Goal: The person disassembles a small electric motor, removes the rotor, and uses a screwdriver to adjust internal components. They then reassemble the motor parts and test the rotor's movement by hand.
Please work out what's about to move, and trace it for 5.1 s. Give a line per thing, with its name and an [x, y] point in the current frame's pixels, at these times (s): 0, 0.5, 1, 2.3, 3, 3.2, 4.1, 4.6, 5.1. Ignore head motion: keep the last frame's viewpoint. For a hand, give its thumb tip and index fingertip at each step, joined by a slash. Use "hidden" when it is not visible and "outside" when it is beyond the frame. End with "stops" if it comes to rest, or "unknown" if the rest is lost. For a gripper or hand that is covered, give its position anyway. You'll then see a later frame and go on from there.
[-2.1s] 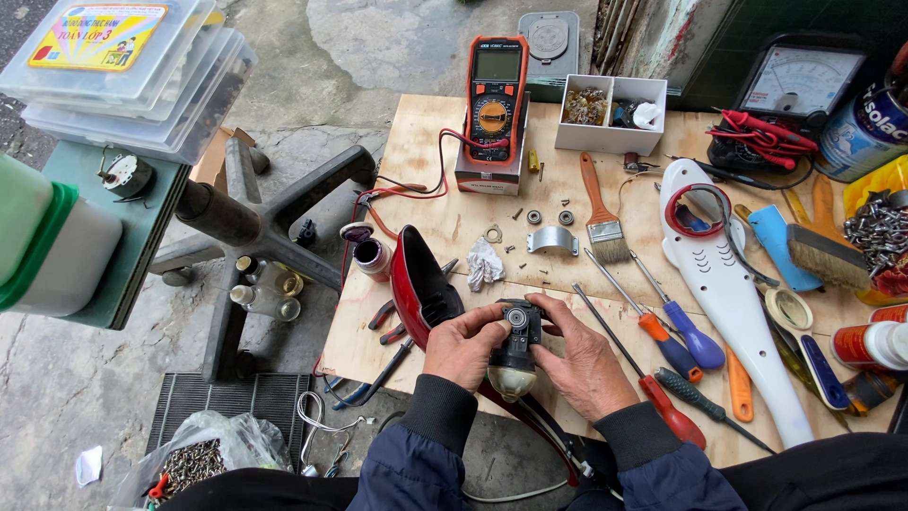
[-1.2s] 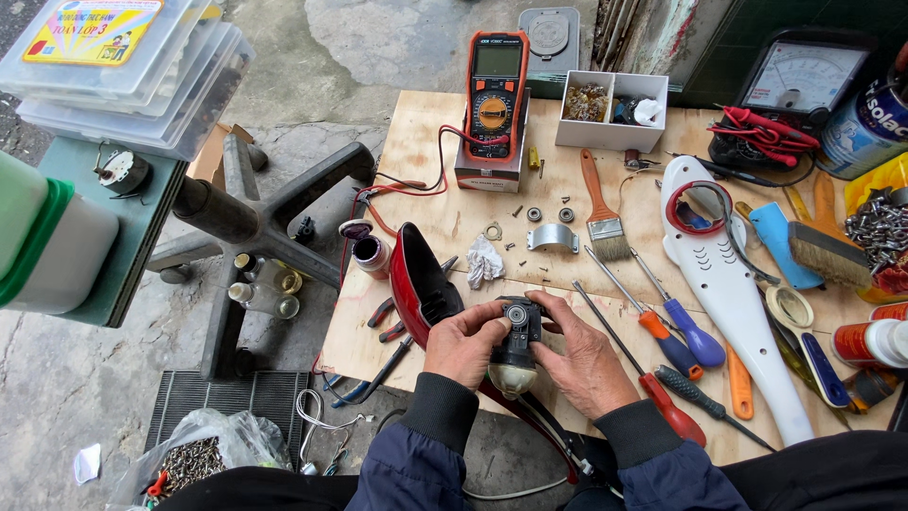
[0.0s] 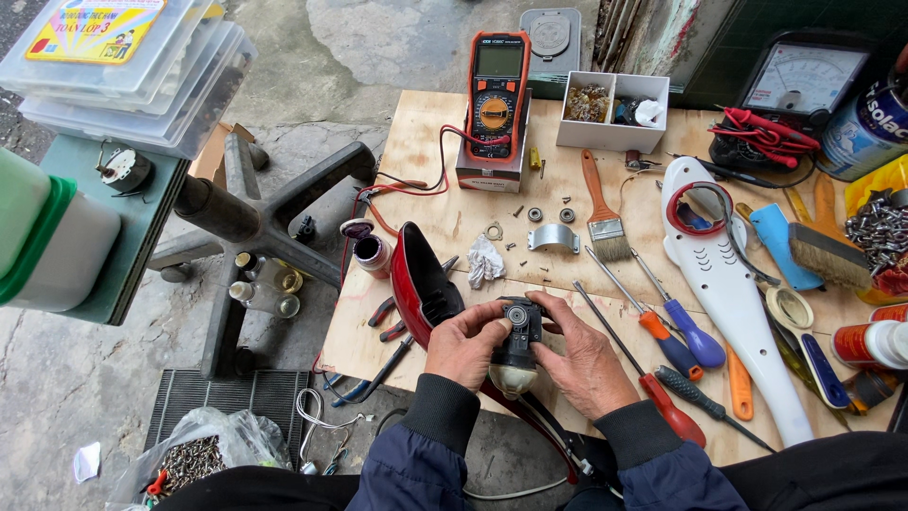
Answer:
black motor assembly with cream end cap: [516, 346] [526, 348] [535, 337] [535, 335] [536, 336] [537, 336] [529, 345] [537, 428] [535, 424]
glossy red plastic housing shell: [424, 291] [424, 291] [424, 291] [424, 291] [424, 291] [424, 291] [424, 291] [535, 268] [548, 261]
left hand: [507, 323]/[514, 309] [511, 328]/[513, 313] [516, 326]/[510, 312] [514, 320]/[516, 305] [514, 321]/[517, 304] [514, 321]/[517, 305] [514, 320]/[512, 309] [503, 395]/[520, 373] [527, 413]/[514, 380]
right hand: [532, 350]/[527, 295] [541, 343]/[532, 288] [515, 373]/[542, 313] [527, 368]/[539, 310] [528, 368]/[540, 310] [529, 368]/[541, 310] [572, 334]/[559, 301] [553, 418]/[519, 341] [552, 407]/[522, 367]

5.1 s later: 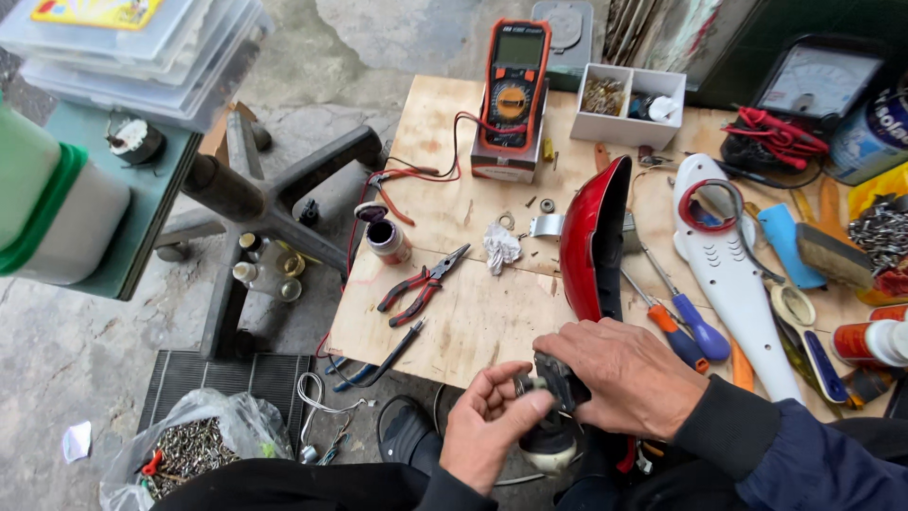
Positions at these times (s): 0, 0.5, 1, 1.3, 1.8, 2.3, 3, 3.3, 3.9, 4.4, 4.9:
black motor assembly with cream end cap: [550, 412] [535, 420] [527, 395] [530, 396] [528, 398] [531, 399] [539, 383] [572, 391] [560, 407] [543, 409] [568, 393]
left hand: [544, 400]/[528, 368] [540, 418]/[515, 399] [527, 420]/[515, 389] [530, 417]/[513, 393] [521, 426]/[511, 391] [530, 420]/[513, 394] [542, 398]/[520, 381] [537, 387]/[545, 376] [521, 379]/[531, 361] [509, 383]/[522, 366] [524, 378]/[532, 364]
right hand: [567, 395]/[540, 355] [567, 409]/[514, 359] [534, 373]/[508, 351] [543, 373]/[508, 349] [541, 374]/[507, 351] [550, 381]/[509, 351] [529, 374]/[510, 347] [563, 382]/[537, 358] [577, 387]/[568, 355] [565, 387]/[559, 350] [576, 373]/[560, 339]

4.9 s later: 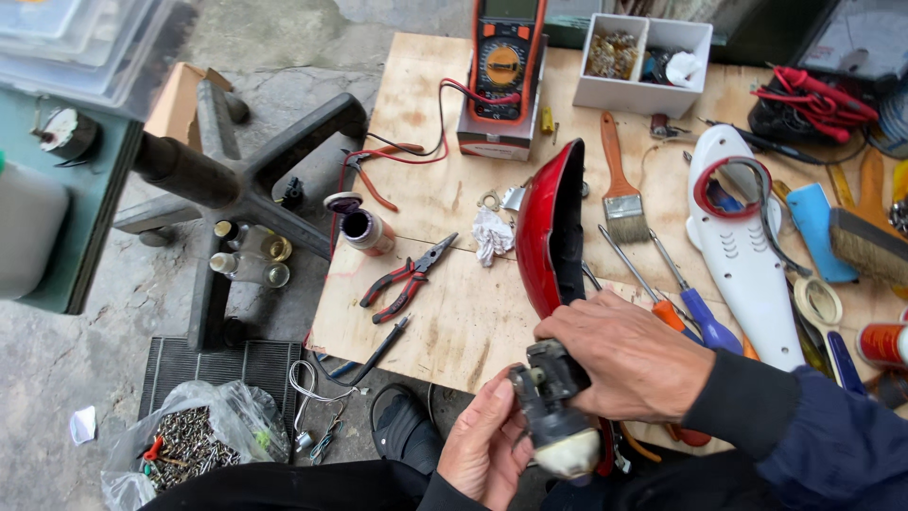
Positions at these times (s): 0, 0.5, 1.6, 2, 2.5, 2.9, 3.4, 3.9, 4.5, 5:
black motor assembly with cream end cap: [556, 407] [609, 387] [608, 384] [608, 387] [604, 390] [604, 391] [620, 404] [599, 415] [592, 411] [619, 397]
left hand: [509, 389]/[519, 371] [555, 362]/[560, 345] [556, 360]/[561, 345] [558, 362]/[563, 348] [553, 367]/[559, 350] [555, 369]/[561, 352] [582, 381]/[581, 361] [574, 399]/[573, 376] [575, 398]/[568, 383] [545, 273]/[501, 243]
right hand: [565, 387]/[548, 350] [582, 380]/[561, 337] [583, 382]/[560, 339] [587, 391]/[562, 338] [593, 376]/[561, 330] [602, 372]/[562, 330] [581, 413]/[560, 334] [577, 392]/[551, 331] [596, 390]/[548, 334] [597, 384]/[579, 314]

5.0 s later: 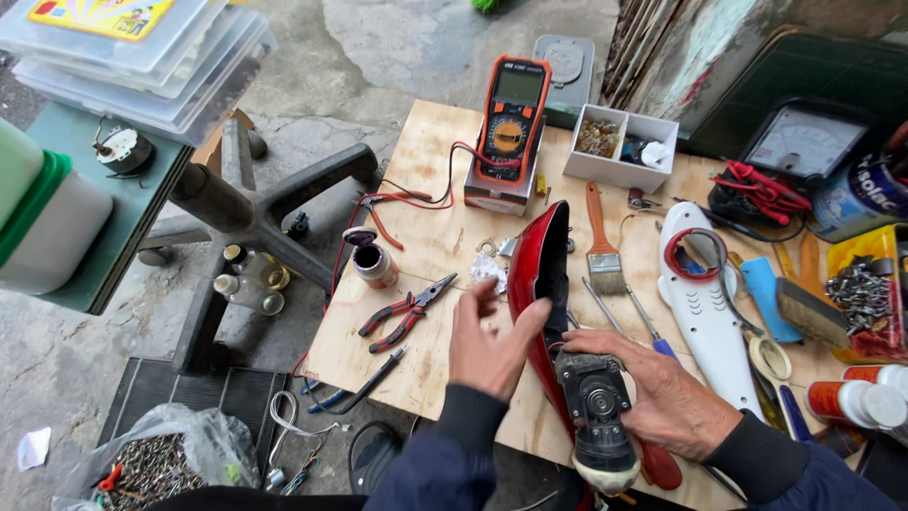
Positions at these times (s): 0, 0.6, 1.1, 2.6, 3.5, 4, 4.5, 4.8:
black motor assembly with cream end cap: [599, 420] [578, 370] [533, 361] stops
glossy red plastic housing shell: [541, 287] [457, 305] [447, 312] [457, 312] stops
left hand: [539, 304]/[499, 279] [443, 328]/[404, 277] [447, 341]/[418, 295] [508, 391]/[498, 354] unknown
right hand: [579, 410]/[565, 344] [564, 370]/[557, 321] [522, 365]/[517, 317] [608, 360]/[607, 343] [522, 265]/[518, 263] [518, 272]/[521, 266] [522, 261]/[524, 263] [328, 469]/[323, 451]

